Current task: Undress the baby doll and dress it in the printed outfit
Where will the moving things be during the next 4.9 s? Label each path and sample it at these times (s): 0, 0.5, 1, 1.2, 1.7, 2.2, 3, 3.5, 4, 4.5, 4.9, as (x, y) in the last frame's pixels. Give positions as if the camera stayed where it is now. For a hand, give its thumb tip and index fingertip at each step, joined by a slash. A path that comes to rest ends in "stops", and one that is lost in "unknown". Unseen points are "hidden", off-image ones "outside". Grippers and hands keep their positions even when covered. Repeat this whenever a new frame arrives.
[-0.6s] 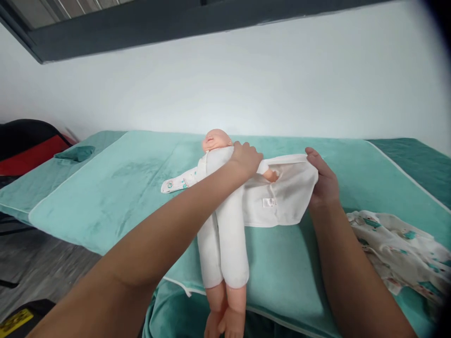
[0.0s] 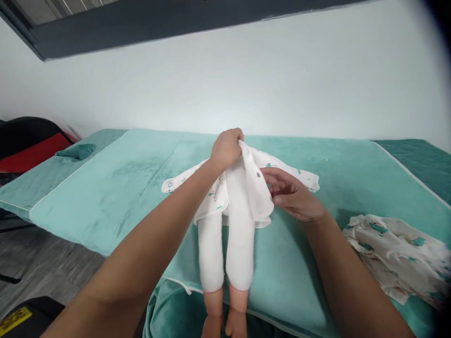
baby doll: (233, 202) (233, 202) (233, 202) (233, 202) (233, 202) (233, 202) (223, 187) (220, 186) (209, 193) stops
printed baby shirt: (247, 183) (233, 189) (231, 187) (231, 186) (226, 190) (227, 192) (217, 172) (208, 171) (185, 190) stops
printed baby pants: (398, 255) (398, 255) (398, 255) (398, 255) (398, 255) (398, 255) (398, 255) (398, 255) (398, 255) (424, 272) (298, 282)
left hand: (236, 146)/(243, 147) (219, 187)/(231, 179) (168, 183)/(170, 168) (164, 182)/(165, 166) (162, 191)/(164, 178) (162, 201)/(164, 189) (202, 176)/(209, 171) (200, 177)/(203, 171) (191, 187)/(194, 183) (200, 210)/(201, 200) (241, 294)/(240, 261)
right hand: (274, 200)/(259, 172) (267, 188)/(254, 179) (260, 182)/(262, 183) (259, 185)/(263, 194) (254, 217)/(261, 230) (255, 266)/(261, 273) (248, 172)/(248, 171) (242, 192)/(246, 171) (269, 205)/(268, 193) (365, 261)/(380, 245) (305, 262)/(299, 252)

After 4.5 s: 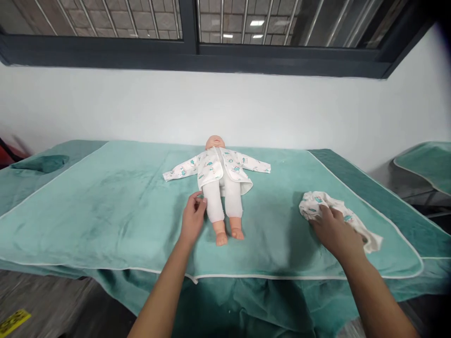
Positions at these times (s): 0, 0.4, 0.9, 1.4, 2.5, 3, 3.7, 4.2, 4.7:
printed baby pants: (337, 214) (278, 229) (240, 217) (227, 241) (219, 246) (218, 244) (215, 246) (227, 234) (239, 232)
left hand: (206, 198)/(204, 193) (245, 247)/(242, 226) (228, 218)/(232, 212) (225, 223)/(217, 196) (199, 191)/(194, 166) (199, 176)/(199, 188) (208, 186)/(214, 187) (223, 199)/(223, 192) (236, 217)/(237, 212)
right hand: (312, 216)/(318, 206) (280, 211)/(276, 211) (260, 185)/(255, 181) (231, 201)/(228, 199) (229, 168)/(236, 185) (213, 208)/(214, 207) (211, 214)/(205, 217) (230, 199)/(220, 200) (243, 200)/(238, 205)

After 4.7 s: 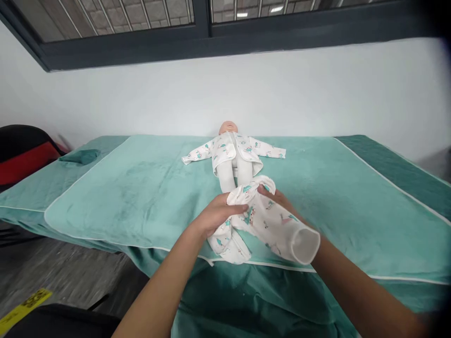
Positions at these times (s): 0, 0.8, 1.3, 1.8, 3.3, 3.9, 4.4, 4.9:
printed baby pants: (254, 218) (246, 220) (240, 200) (243, 185) (227, 185) (226, 187) (233, 180) (241, 173)
left hand: (250, 204)/(251, 200) (247, 203)/(251, 198) (245, 177)/(248, 173) (250, 161)/(247, 158) (228, 166)/(227, 163) (223, 160)/(221, 160) (227, 162)/(228, 160) (233, 168)/(233, 163)
right hand: (258, 187)/(252, 193) (257, 194)/(254, 194) (256, 173)/(253, 173) (260, 164)/(251, 167) (232, 163)/(231, 163) (230, 183)/(228, 180) (230, 166)/(228, 165) (230, 159)/(229, 161)

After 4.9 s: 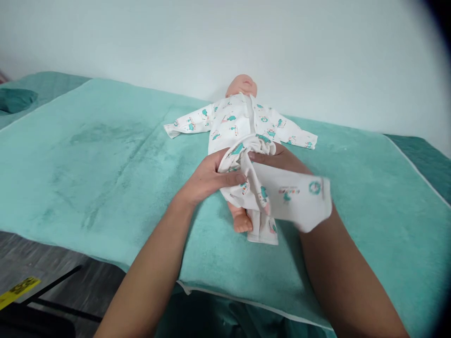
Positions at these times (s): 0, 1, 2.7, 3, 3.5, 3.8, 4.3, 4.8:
printed baby pants: (259, 186) (267, 224) (247, 206) (240, 204) (239, 197) (240, 193) (239, 194) (246, 194)
left hand: (248, 174)/(246, 160) (274, 238)/(263, 228) unknown
right hand: (246, 157)/(239, 157) (251, 204)/(249, 198) (245, 204)/(236, 191) (244, 189)/(241, 185) (244, 180)/(239, 177) (248, 172)/(238, 164) (242, 168)/(238, 161) (255, 149)/(258, 151)

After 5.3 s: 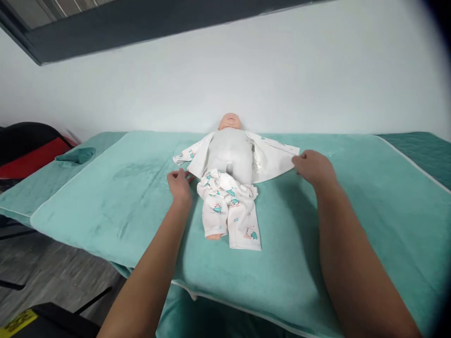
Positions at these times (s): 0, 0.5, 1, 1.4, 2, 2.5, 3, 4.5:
left hand: (184, 167)/(184, 170) (200, 177)/(200, 190) (207, 188)/(209, 177) (207, 184)/(209, 175) (190, 174)/(196, 170) (207, 185)/(206, 184) (212, 196)/(211, 192) (211, 177)/(208, 176)
right hand: (291, 158)/(295, 164) (249, 195)/(254, 191) (251, 198)/(252, 193) (252, 179)/(254, 181) (253, 171)/(252, 163) (251, 169)/(254, 168) (251, 168)/(253, 171) (248, 170)/(252, 170)

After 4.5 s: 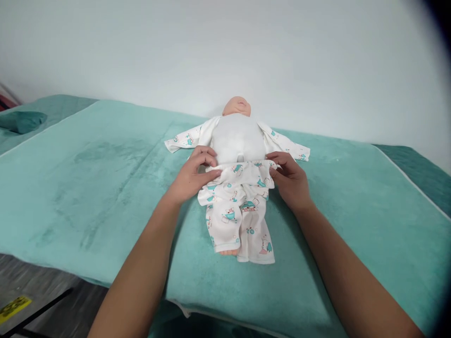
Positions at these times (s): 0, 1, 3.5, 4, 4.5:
printed baby pants: (238, 204) (235, 189) (244, 186) (244, 187) (241, 189)
left hand: (220, 172)/(215, 171) (214, 146)/(214, 153) (221, 155)/(215, 150) (222, 153)/(216, 149) (220, 150)/(215, 145)
right hand: (266, 168)/(270, 168) (264, 170)/(264, 162) (255, 160)/(256, 155) (252, 153)/(256, 157) (252, 154)/(255, 156)

